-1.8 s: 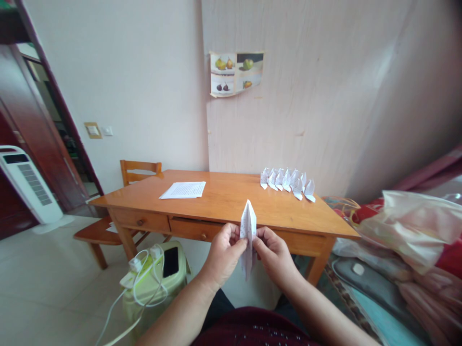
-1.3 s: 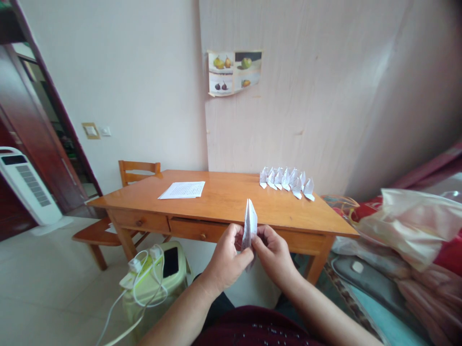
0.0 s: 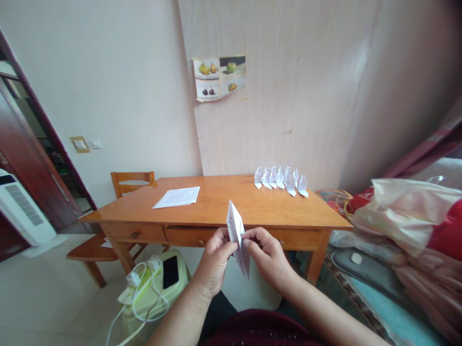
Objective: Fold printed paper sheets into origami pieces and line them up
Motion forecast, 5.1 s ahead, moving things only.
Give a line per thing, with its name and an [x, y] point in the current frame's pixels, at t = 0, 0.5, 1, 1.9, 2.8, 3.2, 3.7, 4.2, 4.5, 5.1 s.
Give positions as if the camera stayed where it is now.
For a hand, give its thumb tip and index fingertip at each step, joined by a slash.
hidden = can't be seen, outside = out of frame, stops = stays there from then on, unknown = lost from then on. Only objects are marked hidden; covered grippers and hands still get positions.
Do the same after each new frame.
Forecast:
folded white printed paper origami: [238, 238] [237, 237] [241, 236] [234, 231] [231, 232] [236, 240] [234, 234] [237, 235] [241, 241] [242, 237]
left hand: [239, 243]/[238, 233] [242, 243]/[237, 234] [245, 242]/[240, 231] [243, 243]/[241, 228] [239, 244]/[240, 231] [238, 247]/[239, 232] [240, 246]/[238, 234] [242, 244]/[240, 232] [241, 245]/[241, 232] [250, 251]/[235, 223]

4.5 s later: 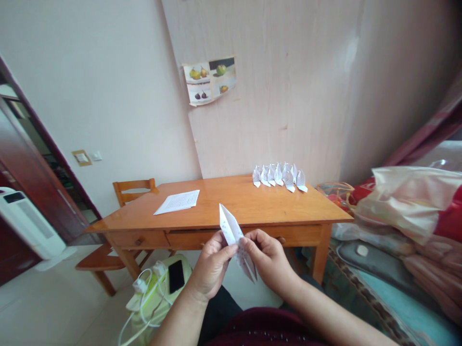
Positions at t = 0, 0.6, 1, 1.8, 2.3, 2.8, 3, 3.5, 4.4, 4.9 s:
folded white printed paper origami: [238, 241] [239, 237] [239, 235] [235, 241] [230, 230] [233, 211] [242, 209] stops
left hand: [238, 245]/[237, 233] [247, 250]/[231, 223] [245, 248]/[234, 229] [231, 243]/[225, 241] [227, 233]/[225, 227] [228, 219]/[225, 210] [222, 215]/[221, 208] [240, 215]/[243, 214] [241, 216]/[245, 217] [243, 219]/[244, 219]
right hand: [244, 240]/[245, 248] [249, 238]/[248, 248] [249, 238]/[248, 247] [243, 241]/[244, 245] [238, 237]/[234, 246] [247, 209]/[250, 214] [252, 206]/[253, 209] [255, 208]/[253, 208] [252, 205]/[253, 205] [254, 212]/[254, 214]

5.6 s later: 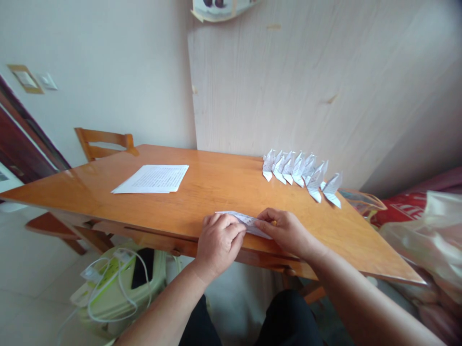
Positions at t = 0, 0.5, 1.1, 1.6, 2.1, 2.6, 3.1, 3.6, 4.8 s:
left hand: [243, 231]/[245, 232] [242, 229]/[243, 230] [241, 234]/[241, 235] [239, 237]/[240, 235] [238, 234]/[240, 235] [239, 226]/[238, 232] [234, 233]/[238, 234] [237, 227]/[236, 232] [238, 225]/[236, 230]
right hand: [257, 221]/[259, 227] [254, 222]/[257, 224] [257, 236]/[256, 237] [253, 239]/[251, 241] [253, 234]/[254, 242] [255, 231]/[257, 235] [254, 233]/[255, 240] [255, 230]/[258, 236] [256, 232]/[257, 234]

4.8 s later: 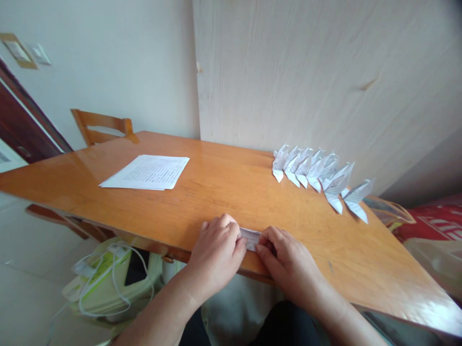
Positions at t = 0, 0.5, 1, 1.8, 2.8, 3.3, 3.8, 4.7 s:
folded white printed paper origami: [250, 239] [249, 239] [251, 241] [258, 242] stops
left hand: [241, 238]/[238, 244] [240, 238]/[239, 243] [241, 239]/[245, 240] [240, 241]/[250, 246] [242, 241]/[248, 242] [233, 234]/[235, 244] [234, 236]/[233, 246] [230, 240]/[232, 244]
right hand: [262, 248]/[264, 252] [262, 247]/[263, 251] [264, 249]/[264, 251] [270, 251]/[274, 251] [258, 266]/[251, 251] [254, 266]/[254, 249] [256, 266]/[254, 253] [255, 266]/[256, 252]

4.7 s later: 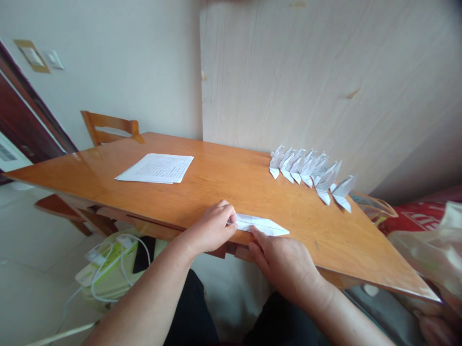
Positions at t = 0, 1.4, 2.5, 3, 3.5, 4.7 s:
folded white printed paper origami: [256, 225] [256, 224] [262, 236] [252, 239] [242, 253] [242, 261]
left hand: [232, 223]/[234, 226] [226, 217]/[230, 215] [249, 244]/[256, 235] [242, 250]/[242, 246] [242, 257]/[247, 252] [245, 282]/[252, 279]
right hand: [253, 242]/[254, 234] [255, 243]/[253, 234] [277, 238]/[275, 223] [265, 259]/[257, 242] [254, 286]/[252, 260] [256, 292]/[254, 300]

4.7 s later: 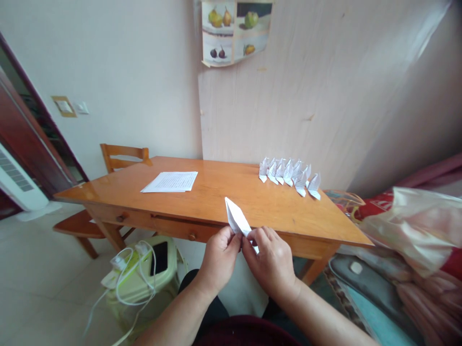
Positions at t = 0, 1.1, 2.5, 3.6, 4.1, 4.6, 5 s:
folded white printed paper origami: [240, 224] [244, 237] [244, 244] [232, 232] stops
left hand: [243, 233]/[248, 236] [241, 235]/[246, 234] [241, 240]/[243, 234] [237, 236]/[240, 229] [241, 238]/[243, 230] stops
right hand: [250, 238]/[250, 245] [254, 232]/[251, 238] [247, 242]/[246, 250] [246, 244]/[243, 241] [248, 243]/[247, 244] [246, 244]/[246, 247] [243, 248]/[241, 247]

